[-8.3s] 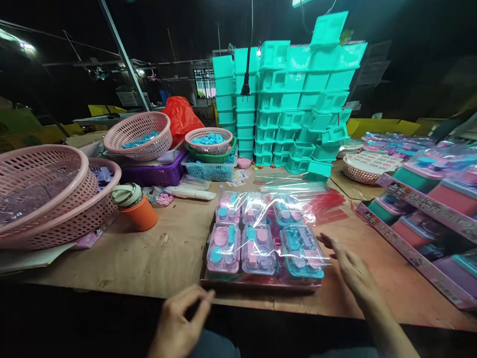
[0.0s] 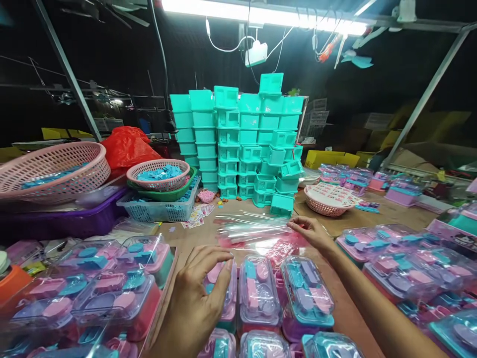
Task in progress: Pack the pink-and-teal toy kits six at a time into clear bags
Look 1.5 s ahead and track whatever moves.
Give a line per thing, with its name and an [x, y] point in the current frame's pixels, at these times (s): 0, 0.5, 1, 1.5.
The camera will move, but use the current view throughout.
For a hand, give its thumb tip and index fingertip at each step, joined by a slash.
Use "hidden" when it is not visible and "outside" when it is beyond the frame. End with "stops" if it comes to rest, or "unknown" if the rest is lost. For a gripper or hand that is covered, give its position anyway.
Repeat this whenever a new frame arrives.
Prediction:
clear plastic bag: [257, 229] [273, 221] [302, 217] [255, 322]
left hand: [228, 263]/[236, 263] [263, 247]/[251, 223] [272, 237]/[271, 252] outside
right hand: [286, 223]/[288, 229] [318, 218]/[312, 219] [350, 208]/[341, 207] outside

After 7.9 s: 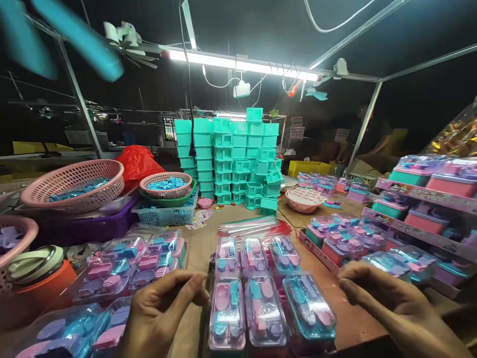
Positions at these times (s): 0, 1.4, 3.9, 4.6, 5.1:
clear plastic bag: [272, 288] [255, 279] hidden [268, 297] [269, 298]

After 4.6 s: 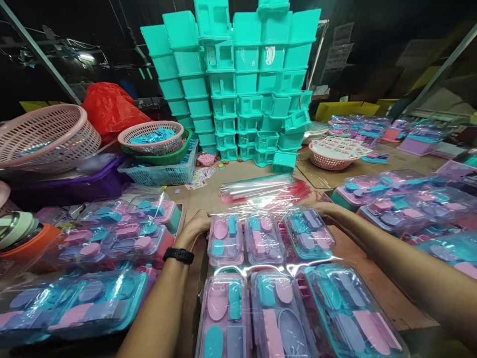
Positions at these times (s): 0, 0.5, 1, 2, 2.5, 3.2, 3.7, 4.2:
clear plastic bag: [272, 266] [273, 270] [277, 270] [277, 280] [278, 280] [278, 310] [283, 325] [292, 333]
left hand: [228, 222]/[217, 226] [225, 226]/[214, 232] [211, 229]/[213, 231] outside/[199, 355] outside outside outside outside
right hand: [296, 218]/[301, 212] [293, 217]/[297, 212] [307, 228]/[308, 221] outside/[374, 345] outside/[356, 351] outside outside outside

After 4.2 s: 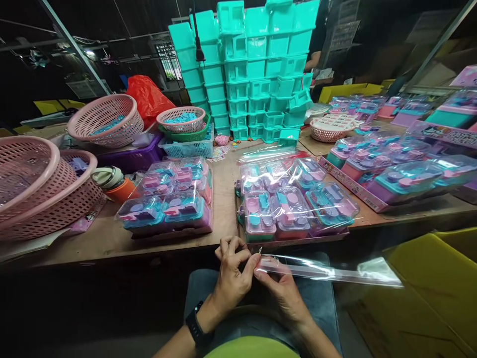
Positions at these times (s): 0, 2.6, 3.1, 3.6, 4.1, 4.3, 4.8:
clear plastic bag: [297, 214] hidden [287, 208] stops

